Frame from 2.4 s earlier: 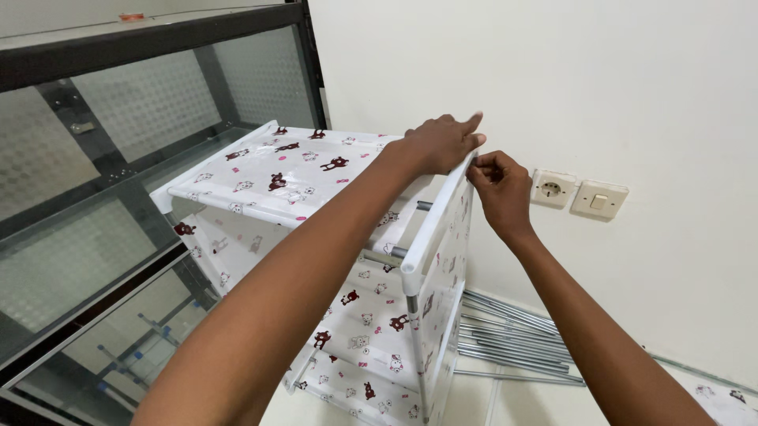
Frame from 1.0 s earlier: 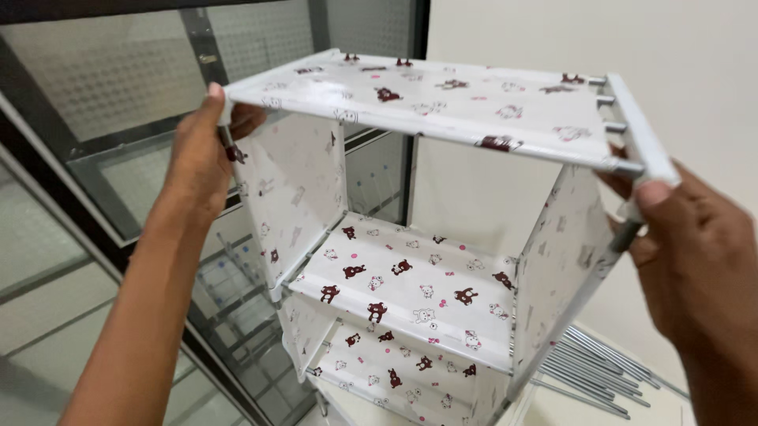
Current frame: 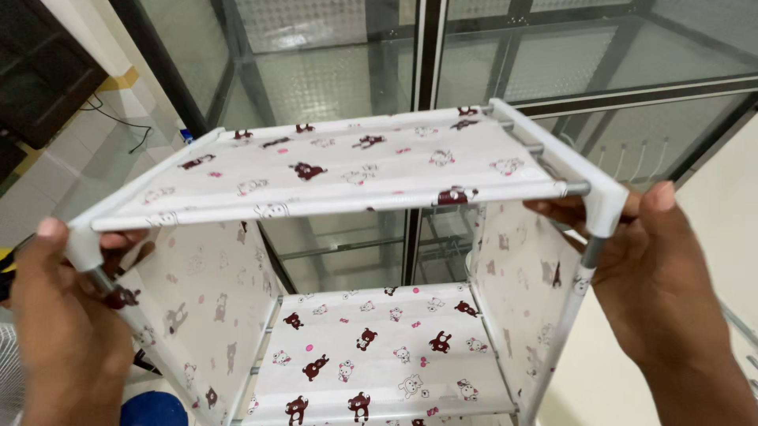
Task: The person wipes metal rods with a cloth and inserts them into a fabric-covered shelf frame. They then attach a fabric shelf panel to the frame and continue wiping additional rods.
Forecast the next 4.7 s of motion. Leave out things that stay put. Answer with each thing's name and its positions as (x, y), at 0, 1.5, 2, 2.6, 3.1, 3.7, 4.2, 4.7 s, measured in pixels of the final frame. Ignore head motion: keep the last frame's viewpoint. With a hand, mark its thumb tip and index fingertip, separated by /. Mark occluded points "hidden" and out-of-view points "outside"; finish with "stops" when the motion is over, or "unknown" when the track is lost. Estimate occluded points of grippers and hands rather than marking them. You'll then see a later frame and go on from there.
bear-print fabric shelf frame: (349, 278) (377, 347) hidden hidden hidden hidden hidden hidden
right hand: (655, 191)/(561, 205) (487, 400)/(483, 395) outside outside outside outside outside outside

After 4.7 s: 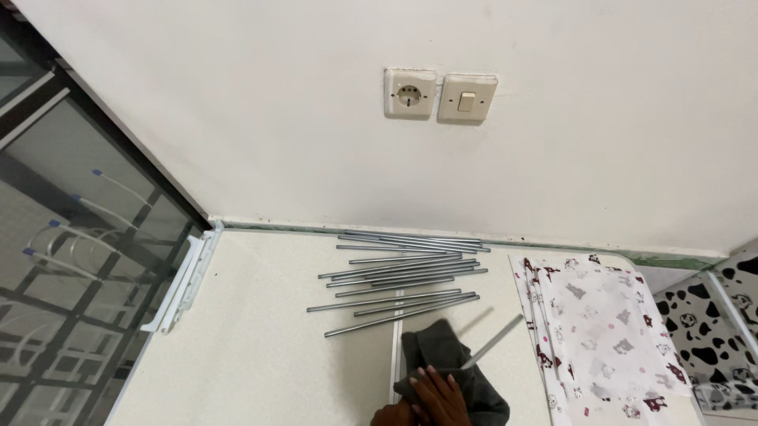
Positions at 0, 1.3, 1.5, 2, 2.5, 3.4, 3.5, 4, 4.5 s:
dark gray cloth: (452, 376) (470, 370) (470, 367) (473, 382) (481, 377) (466, 387) (470, 386) (484, 373) (455, 385)
silver metal rod: (468, 363) (451, 363) (442, 370) (443, 372) (443, 373) (444, 371) (448, 374) (424, 345) (448, 362)
left hand: (416, 405)/(411, 388) (397, 400)/(393, 390) (401, 395)/(399, 387) (415, 399)/(405, 373) (387, 404)/(379, 387) (399, 398)/(414, 397) (401, 405)/(421, 405) (384, 392)/(397, 391) (410, 379)/(420, 406)
right hand: (417, 395)/(419, 370) (436, 375)/(438, 351) (448, 368)/(446, 351) (425, 397)/(423, 376) (485, 362)/(483, 345) (450, 373)/(448, 348) (467, 358)/(468, 331) (532, 334)/(529, 321) (454, 370)/(453, 347)

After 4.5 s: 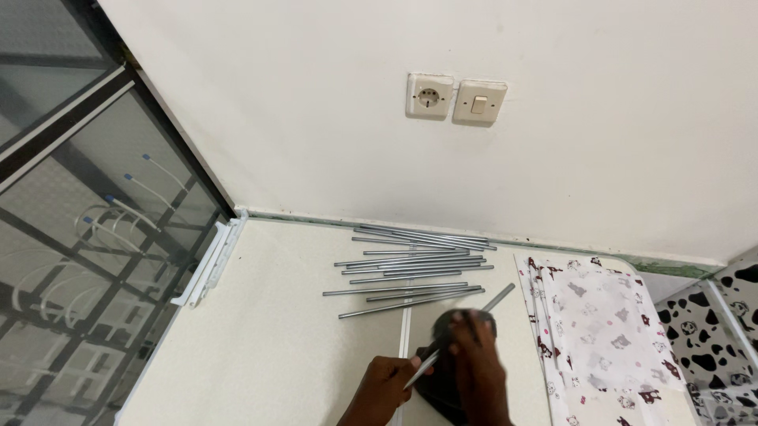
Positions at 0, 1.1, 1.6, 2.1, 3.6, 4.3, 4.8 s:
dark gray cloth: (454, 361) (457, 364) hidden hidden hidden (463, 385) (464, 377)
silver metal rod: (448, 344) (299, 375) outside outside outside hidden hidden
left hand: (412, 357)/(420, 384) outside outside outside outside (369, 347)/(357, 326) (371, 301)/(374, 296)
right hand: (454, 350)/(454, 329) (402, 386)/(401, 355) outside outside outside (493, 368)/(510, 355) (484, 356)/(506, 339)

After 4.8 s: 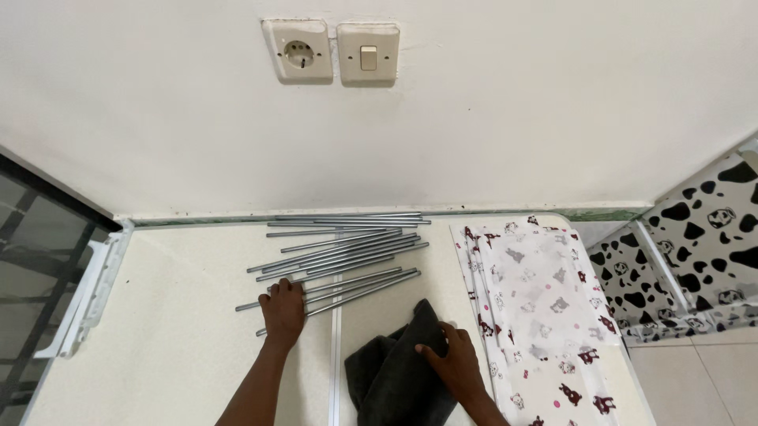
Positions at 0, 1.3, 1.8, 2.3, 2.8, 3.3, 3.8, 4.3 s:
dark gray cloth: (400, 373) (373, 368) (378, 380) (408, 354) (435, 337) (357, 384) (387, 362) (415, 332)
silver metal rod: hidden (405, 286) (399, 320) (395, 330) (331, 299) (415, 304) (391, 312) (361, 320)
left hand: (295, 302)/(298, 295) (340, 350)/(350, 369) (307, 363)/(328, 395) (297, 351)/(301, 405) (302, 362)/(301, 382) (339, 365)/(333, 357) (331, 373)/(324, 368) (288, 392)/(289, 388)
right hand: (420, 347)/(442, 321) (364, 369)/(342, 349) (395, 336)/(380, 320) (431, 312)/(416, 290) (446, 301)/(442, 268) (377, 344)/(361, 319) (394, 321)/(379, 301) (476, 258)/(468, 241)

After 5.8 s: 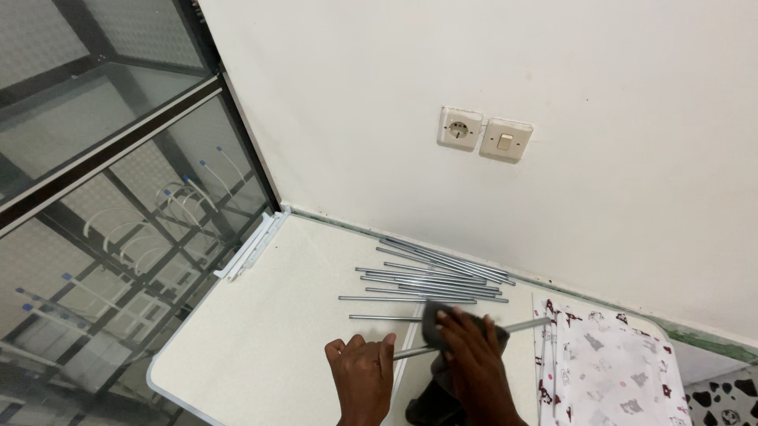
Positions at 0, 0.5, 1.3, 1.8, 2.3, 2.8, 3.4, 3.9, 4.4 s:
dark gray cloth: (456, 361) (480, 363) (426, 379) (489, 359) (440, 378) (424, 386) (452, 375) (497, 370) (417, 386)
silver metal rod: (464, 338) (416, 305) (471, 342) (422, 336) (478, 339) (475, 337) (447, 337) (458, 325) (472, 332)
left hand: (384, 336)/(381, 372) (374, 348)/(376, 354) (395, 353)/(395, 350) (359, 358)/(357, 354) (407, 359)/(403, 353) (408, 359)/(406, 356) (382, 360)/(379, 359) (396, 348)/(391, 348) (400, 356)/(400, 356)
right hand: (466, 340)/(460, 314) (506, 332)/(507, 306) (431, 348)/(431, 337) (547, 312)/(538, 304) (422, 359)/(415, 341) (421, 353)/(419, 342) (489, 325)/(484, 300) (423, 346)/(419, 325) (421, 350)/(421, 338)

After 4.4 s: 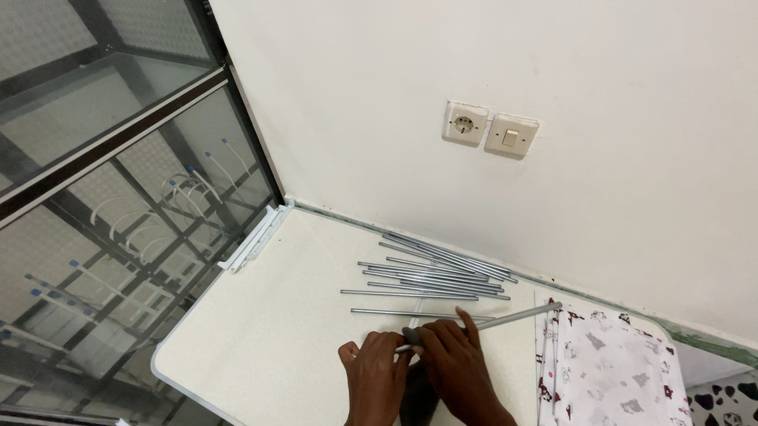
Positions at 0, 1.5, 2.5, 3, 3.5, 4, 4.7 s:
dark gray cloth: (419, 379) (427, 381) (442, 376) (437, 356) stops
silver metal rod: (476, 327) (486, 325) (451, 326) (327, 348) (235, 397) (217, 413) outside
left hand: (403, 349)/(403, 348) (403, 350)/(405, 344) (380, 344)/(381, 341) (290, 411)/(291, 409) outside outside outside
right hand: (424, 343)/(425, 331) (417, 335)/(419, 328) (456, 322)/(448, 311) (361, 382)/(366, 349) outside outside outside

